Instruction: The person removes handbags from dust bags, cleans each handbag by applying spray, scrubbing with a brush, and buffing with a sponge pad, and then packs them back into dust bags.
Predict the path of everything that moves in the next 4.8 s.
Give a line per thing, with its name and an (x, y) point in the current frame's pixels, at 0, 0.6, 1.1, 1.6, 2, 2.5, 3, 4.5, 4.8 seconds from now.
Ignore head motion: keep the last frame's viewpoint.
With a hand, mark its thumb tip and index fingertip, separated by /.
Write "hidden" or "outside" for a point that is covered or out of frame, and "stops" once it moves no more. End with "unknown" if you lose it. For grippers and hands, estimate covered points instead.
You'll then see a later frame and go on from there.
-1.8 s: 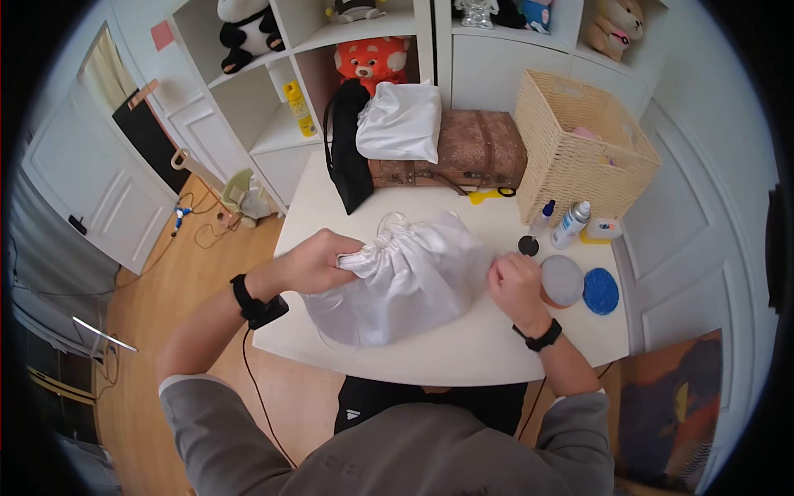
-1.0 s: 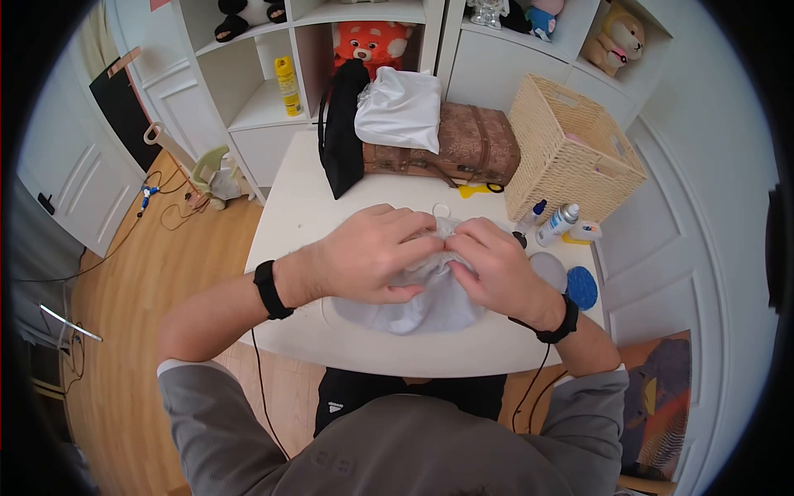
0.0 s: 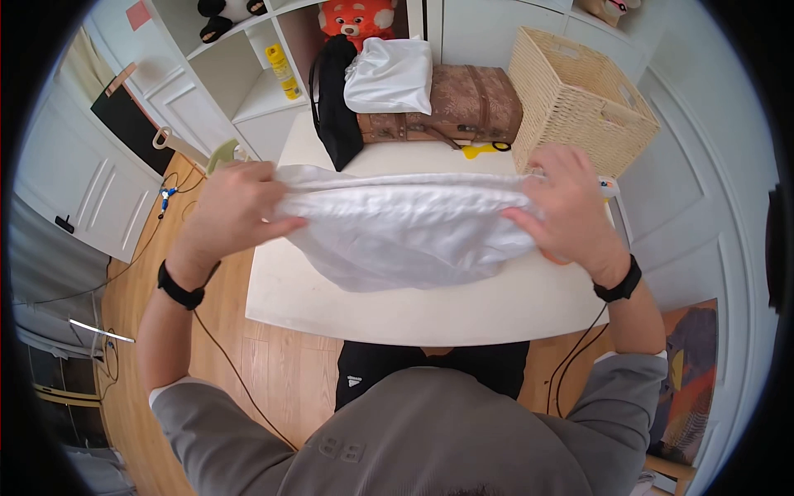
large white satin dust bag: (407, 231) (411, 246) (415, 269) (421, 294) (424, 291) (420, 290) (415, 292) (440, 259) (440, 259)
red leather handbag: hidden (408, 230) (408, 230) (408, 230) (408, 230) (400, 237) (402, 233) (438, 159) (436, 57)
left hand: (286, 222)/(269, 205) (263, 239)/(261, 226) (288, 261)/(295, 188) (320, 284)/(322, 254) (330, 292)/(335, 263) (336, 283)/(331, 254) (326, 291)/(327, 255) (388, 143)/(374, 132) (394, 35)/(378, 50)
right hand: (514, 220)/(529, 193) (548, 206)/(559, 197) (548, 216)/(538, 170) (524, 261)/(516, 241) (485, 209)/(483, 156) (439, 232)/(443, 220) (466, 226)/(463, 215) (561, 189)/(559, 180) (503, 228)/(511, 218)

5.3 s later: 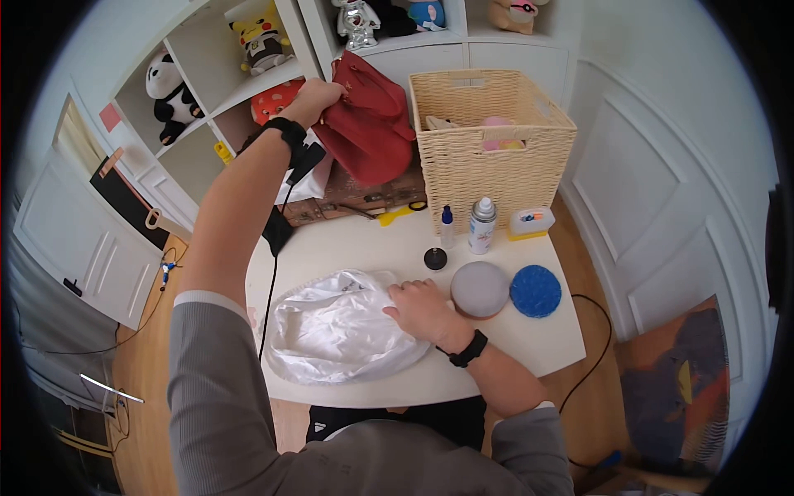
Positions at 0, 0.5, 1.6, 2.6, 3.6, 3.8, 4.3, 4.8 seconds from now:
large white satin dust bag: (345, 327) (345, 327) (333, 331) (280, 310) (291, 330) (290, 341) (300, 302) (314, 302)
red leather handbag: (367, 122) (384, 141) stops
left hand: (343, 87)/(333, 96) (347, 90)/(341, 116) (286, 309)/(280, 291) (188, 265)/(199, 259) (219, 357)/(225, 352) (217, 368)/(223, 368) (214, 275)/(224, 278) (280, 322)/(269, 292)
right hand: (388, 310)/(396, 298) (388, 314)/(392, 299) (391, 324)/(390, 300) (425, 240)/(423, 243) (425, 356)/(419, 357) (422, 381)/(421, 378) (397, 262)/(415, 256) (371, 324)/(362, 279)

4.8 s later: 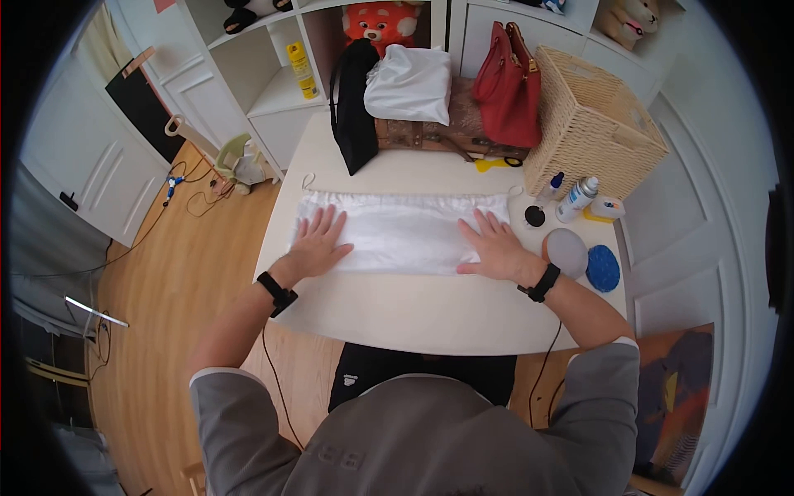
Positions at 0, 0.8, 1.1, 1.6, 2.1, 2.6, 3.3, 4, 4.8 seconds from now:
large white satin dust bag: (402, 233) (415, 249) (413, 249) (467, 280) (460, 265) (446, 263) (404, 246) (332, 191) (356, 185)
left hand: (350, 250)/(338, 213) (304, 255)/(313, 218) (298, 217)/(311, 169) (464, 261)/(475, 209) (401, 294)/(421, 258) (368, 287)/(386, 262) (380, 299)/(369, 235) (343, 202)/(299, 180) (400, 92)/(394, 98)
right hand: (464, 267)/(462, 219) (461, 300)/(472, 245) (445, 306)/(458, 250) (501, 283)/(510, 250) (476, 297)/(473, 261) (482, 311)/(477, 302) (479, 285)/(480, 233) (466, 292)/(472, 222) (460, 297)/(467, 222)

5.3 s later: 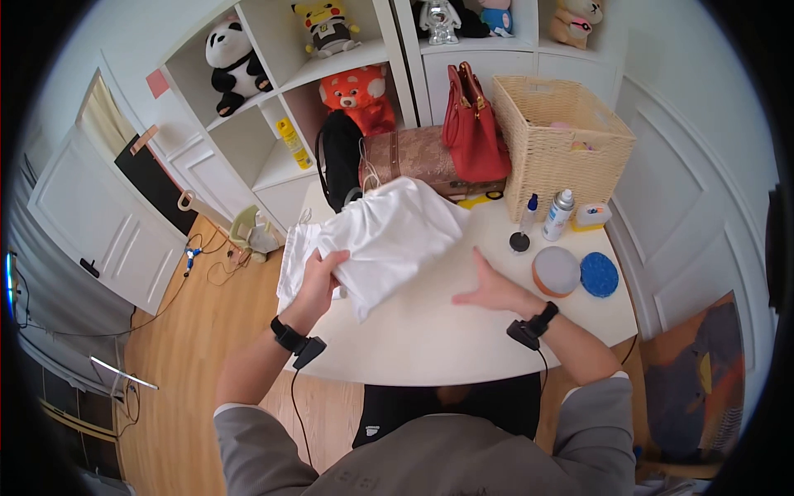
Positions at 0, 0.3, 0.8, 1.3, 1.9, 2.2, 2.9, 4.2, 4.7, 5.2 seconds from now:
small white satin dust bag: (391, 242) (428, 279) (435, 281) (441, 297) (445, 301) (445, 285) (449, 298) (449, 310) (454, 317) (451, 327)
left hand: (343, 250)/(340, 240) (384, 301)/(381, 265) (399, 306)/(392, 238) (425, 299)/(442, 278) (412, 291)/(433, 281) (393, 286)/(390, 256) (365, 276)/(375, 249) (366, 267)/(373, 264) (383, 298)/(389, 288) (379, 307)/(391, 289)
right hand: (454, 309)/(470, 251) (466, 311)/(492, 252) (478, 309)/(470, 277) (456, 299)/(450, 279) (464, 298)/(464, 284) (488, 282)/(505, 258) (537, 261)/(526, 245) (529, 253)/(517, 244) (520, 276)/(510, 266) (511, 294)/(506, 272)

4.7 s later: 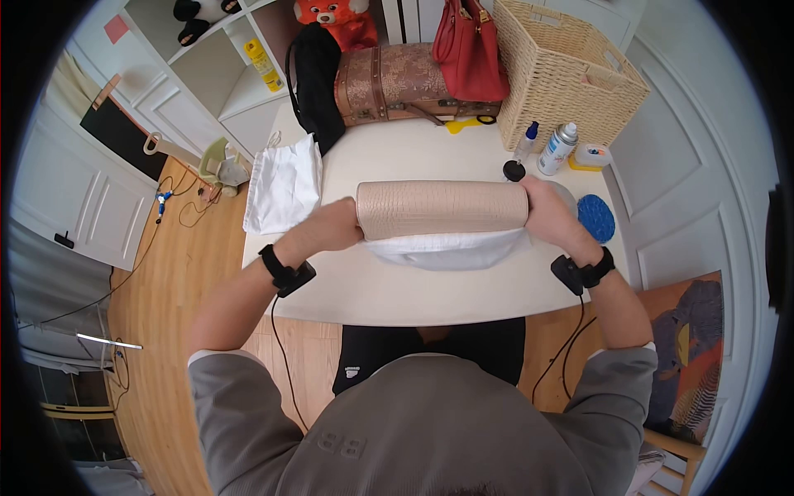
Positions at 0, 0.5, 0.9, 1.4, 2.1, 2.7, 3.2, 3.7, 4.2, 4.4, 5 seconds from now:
small white satin dust bag: (442, 249) (439, 261) (441, 256) (440, 258) (442, 241) (428, 236) (428, 236) (428, 236) (431, 239) (438, 235) (408, 211)
beige leather handbag: (442, 208) (442, 208) (442, 208) (461, 215) (380, 177) (363, 39) (398, 49) (389, 59) stops
left hand: (360, 226)/(367, 214) (356, 237)/(370, 216) (346, 210)/(362, 163) (413, 229)/(417, 185) (352, 216)/(328, 189) (337, 46)/(333, 61) (374, 47)/(369, 54) (387, 210)/(387, 179) (359, 234)/(354, 217) (359, 224)/(360, 215) (301, 184)/(306, 171)
right hand: (518, 209)/(507, 196) (506, 228)/(502, 203) (548, 196)/(534, 170) (506, 243)/(503, 193) (486, 275)/(470, 239) (461, 202)/(451, 173) (456, 204)/(459, 185) (460, 237)/(452, 208) (500, 241)/(499, 219) (507, 238)/(513, 225) (517, 195)/(513, 187)

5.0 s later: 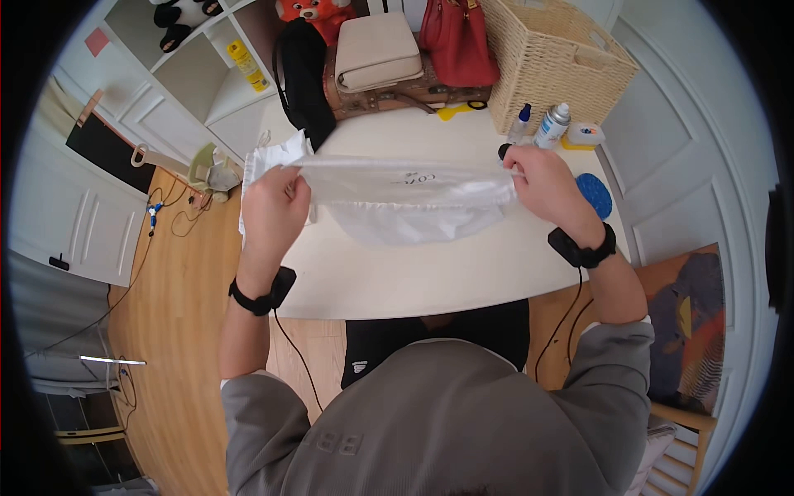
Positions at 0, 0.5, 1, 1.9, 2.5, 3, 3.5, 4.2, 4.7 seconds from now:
small white satin dust bag: (409, 200) (389, 109) (418, 223) (410, 210) (419, 219) (437, 222) (478, 232) (479, 220) (493, 216)
left hand: (298, 180)/(302, 166) (255, 133)/(254, 138) (337, 290)/(329, 280) (332, 199)/(321, 183) (376, 261)/(371, 216) (362, 222)/(367, 217) (475, 224)/(484, 216) (460, 251)/(465, 205) (489, 261)/(479, 204)
right hand: (516, 177)/(512, 169) (544, 96)/(534, 89) (506, 255)/(509, 249) (487, 165)/(495, 169) (466, 243)/(459, 202) unknown

